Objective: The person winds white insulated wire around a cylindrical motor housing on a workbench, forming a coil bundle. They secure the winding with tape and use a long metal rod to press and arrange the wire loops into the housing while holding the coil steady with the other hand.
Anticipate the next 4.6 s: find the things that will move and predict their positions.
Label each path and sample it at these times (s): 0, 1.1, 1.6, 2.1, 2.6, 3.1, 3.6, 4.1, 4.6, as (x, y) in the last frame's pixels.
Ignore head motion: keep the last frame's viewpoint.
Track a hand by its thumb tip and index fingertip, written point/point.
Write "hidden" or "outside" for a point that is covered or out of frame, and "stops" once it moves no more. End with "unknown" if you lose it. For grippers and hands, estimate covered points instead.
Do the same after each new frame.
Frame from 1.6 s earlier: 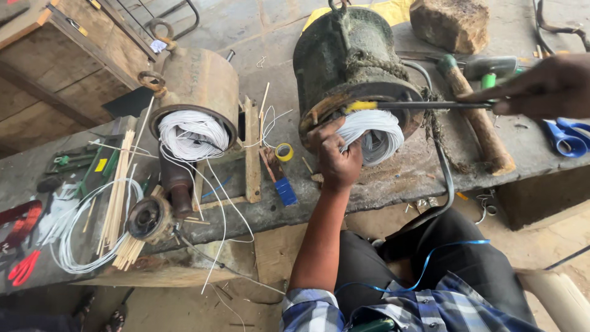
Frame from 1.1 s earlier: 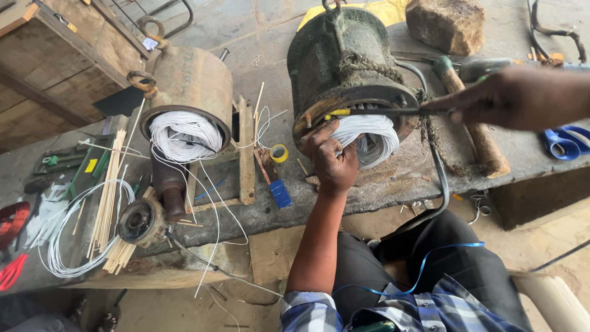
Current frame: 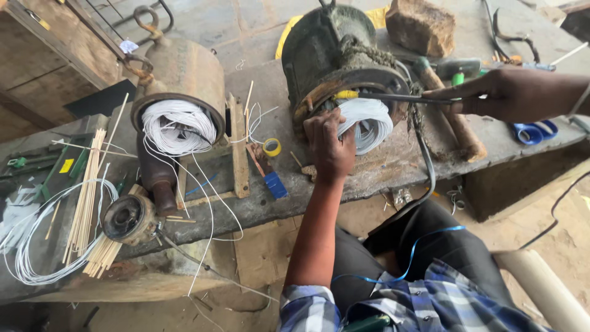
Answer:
long screwdriver with green handle and yellow-taped tip: (447, 101) (430, 156) (449, 158) (246, 200) (231, 186) (264, 198) (309, 211) (263, 196) (305, 203)
left hand: (357, 120)/(340, 109) (346, 121)/(338, 106) (404, 207)/(391, 182) (234, 228)/(234, 202) (226, 194)/(228, 178) (263, 217)/(262, 190) (312, 227)/(306, 209) (267, 206)/(264, 188) (307, 214)/(301, 196)
right hand: (460, 116)/(434, 99) (422, 162)/(411, 142) (450, 165)/(444, 167) (434, 97)/(423, 79) (436, 84)/(419, 79) (393, 19)/(386, 14) (368, 38)/(341, 38) (369, 39)/(345, 40) (373, 40)/(348, 41)

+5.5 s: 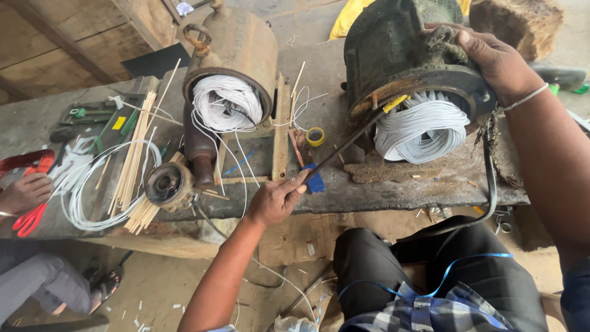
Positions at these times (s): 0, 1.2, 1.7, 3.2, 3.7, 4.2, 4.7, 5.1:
long screwdriver with green handle and yellow-taped tip: (305, 178) (310, 188) (295, 167) (294, 202) (513, 194) (584, 178) outside (526, 195)
left hand: (304, 186)/(308, 168) (310, 196)/(312, 177) (300, 180)/(301, 155) (297, 212)/(291, 194) (521, 200)/(488, 174) (406, 127)/(405, 104) (407, 125)/(409, 107) (433, 136)/(406, 111)
right hand: (460, 36)/(429, 34) (450, 40)/(423, 30) (436, 43)/(411, 40) (540, 85)/(541, 73) (528, 222)/(515, 191) (587, 191)/(548, 171) (584, 175)/(562, 151) (539, 218)/(523, 182)

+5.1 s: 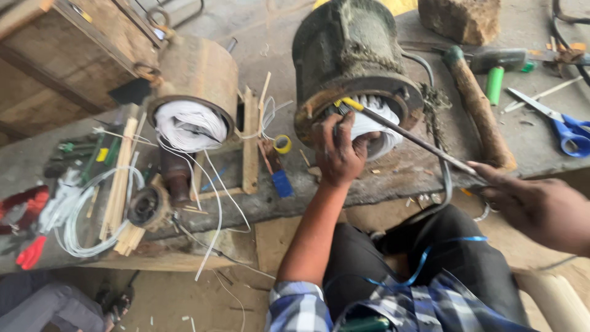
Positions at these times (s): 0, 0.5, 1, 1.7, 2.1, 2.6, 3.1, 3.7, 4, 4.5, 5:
long screwdriver with green handle and yellow-taped tip: (479, 177) (474, 185) (489, 216) (477, 246) (482, 244) (462, 258) (345, 253) (359, 281) (359, 292) outside (563, 183)
left hand: (376, 133)/(349, 113) (366, 128)/(348, 109) (355, 127)/(338, 107) (280, 95)/(273, 83) (284, 97)/(276, 88) (353, 163)/(330, 143) outside outside outside outside (419, 152)/(407, 130)
right hand: (493, 198)/(476, 165) (478, 205)/(469, 177) (492, 234)/(480, 199) (474, 246)/(454, 210) (477, 244)/(457, 207) (451, 243)/(434, 207) (339, 184)/(346, 175) (339, 197)/(360, 174) (365, 203)/(369, 178) (568, 182)/(537, 153) unknown

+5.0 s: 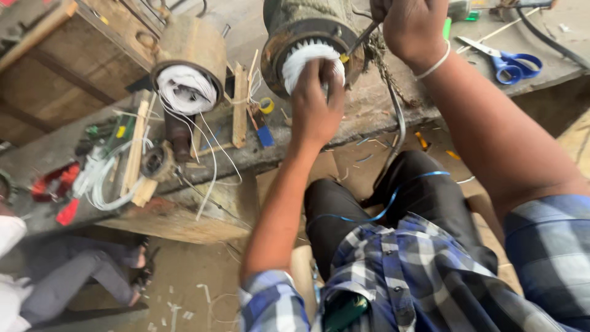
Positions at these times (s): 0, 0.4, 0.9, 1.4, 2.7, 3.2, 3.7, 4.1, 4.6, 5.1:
long screwdriver with green handle and yellow-taped tip: (426, 66) (393, 16) outside (219, 101) (467, 98) (434, 72) (397, 43) (364, 17) (401, 12) (424, 48)
left hand: (347, 73)/(336, 56) (347, 84)/(333, 86) (346, 84)/(334, 86) (342, 82)/(329, 92) (328, 107)/(320, 101) (333, 105)/(320, 96) (315, 80)/(271, 55) (318, 78)/(280, 53) (318, 83)/(294, 57) (325, 72)/(305, 53)

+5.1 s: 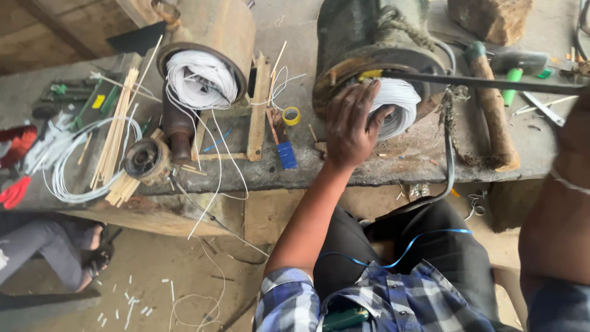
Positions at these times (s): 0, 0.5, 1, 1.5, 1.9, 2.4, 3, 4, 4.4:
long screwdriver with green handle and yellow-taped tip: (508, 110) (503, 133) (510, 138) (529, 155) (489, 131) (372, 91) (489, 144) (550, 244) (536, 240)
left hand: (389, 110)/(374, 84) (385, 110)/(365, 86) (358, 110)/(351, 93) (324, 153)/(311, 143) (303, 172)/(300, 164) (314, 175)/(313, 167) (329, 181)/(327, 173) (392, 218)/(395, 239) (411, 247)/(409, 245)

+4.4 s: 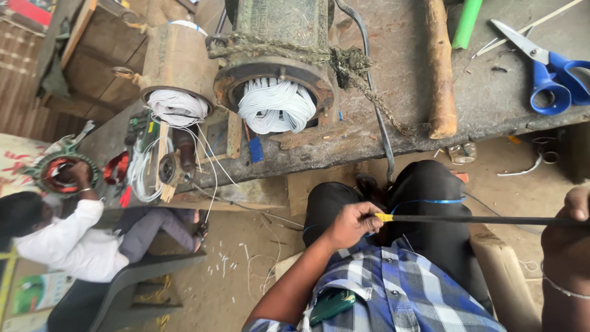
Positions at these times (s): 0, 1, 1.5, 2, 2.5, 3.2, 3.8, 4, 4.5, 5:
long screwdriver with green handle and yellow-taped tip: (519, 207) (534, 193) (511, 214) (538, 174) (484, 149) (413, 99) (430, 82) (450, 80) (493, 78) (536, 77)
left hand: (380, 219)/(384, 216) (335, 182)/(345, 175) (329, 179)/(336, 178) (312, 133)/(313, 120) (307, 124)/(302, 109) (302, 125)/(303, 112) (308, 103)/(301, 97) (314, 103)/(305, 96) (319, 113)/(308, 104) (322, 127)/(325, 117)

